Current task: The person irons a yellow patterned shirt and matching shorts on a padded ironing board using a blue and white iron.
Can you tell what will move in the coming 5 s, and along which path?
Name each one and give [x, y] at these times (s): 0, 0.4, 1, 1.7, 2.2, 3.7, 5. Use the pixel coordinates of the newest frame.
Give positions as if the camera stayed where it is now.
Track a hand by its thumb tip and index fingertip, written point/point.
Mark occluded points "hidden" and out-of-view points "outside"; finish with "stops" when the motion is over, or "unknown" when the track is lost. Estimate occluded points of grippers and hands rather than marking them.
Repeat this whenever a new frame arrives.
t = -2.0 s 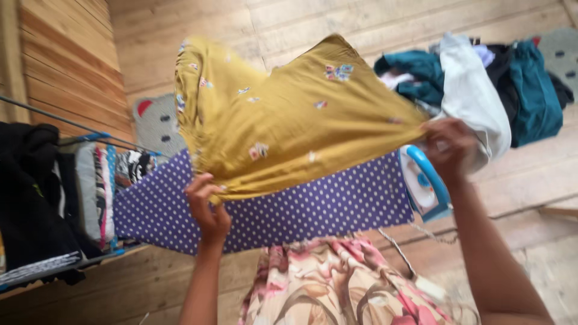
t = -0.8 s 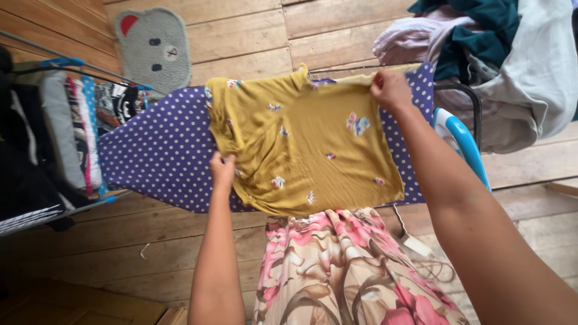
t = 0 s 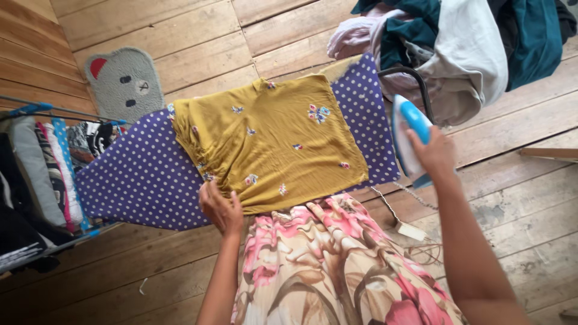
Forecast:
blue and white iron: [413, 137] [318, 150] [322, 109] [309, 100] [338, 103] [308, 92] [335, 156]
left hand: [230, 192]/[208, 184] [290, 188]/[259, 170] [293, 191]/[257, 173] [298, 191]/[261, 174] [296, 192]/[260, 173] [283, 166]/[256, 127] [273, 189]/[252, 151]
right hand: [407, 131]/[427, 134] [313, 156]/[329, 146] [316, 115]/[334, 103] [302, 103]/[322, 91] [329, 101]/[347, 99] [299, 78]/[311, 86] [325, 172]/[338, 160]

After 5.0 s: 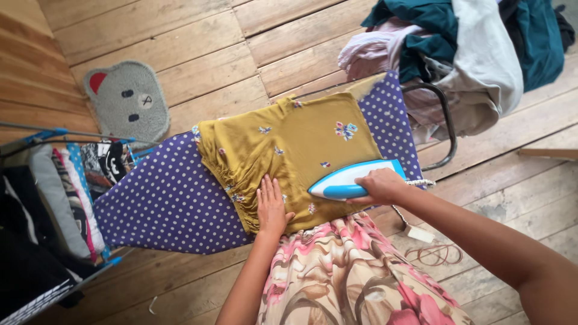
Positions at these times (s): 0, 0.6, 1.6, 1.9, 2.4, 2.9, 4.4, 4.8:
yellow patterned shorts: [291, 161] [291, 161] [291, 161] [293, 163] [280, 155] [280, 155] [297, 149] [296, 151]
blue and white iron: [357, 181] [338, 176] [479, 214] [483, 215] [451, 182] [349, 189] [303, 230] [318, 188]
left hand: [294, 216]/[272, 178] [300, 210]/[288, 167] [374, 207]/[377, 190] [410, 200]/[408, 198] [305, 217]/[304, 212] [230, 246]/[224, 242] [237, 219]/[238, 217] [234, 199]/[233, 201]
right hand: [350, 202]/[361, 187] [336, 174]/[350, 169] [481, 209]/[484, 220] [490, 210]/[488, 216] [453, 181]/[453, 177] [338, 193]/[351, 178] [294, 251]/[307, 231] [308, 188]/[330, 186]

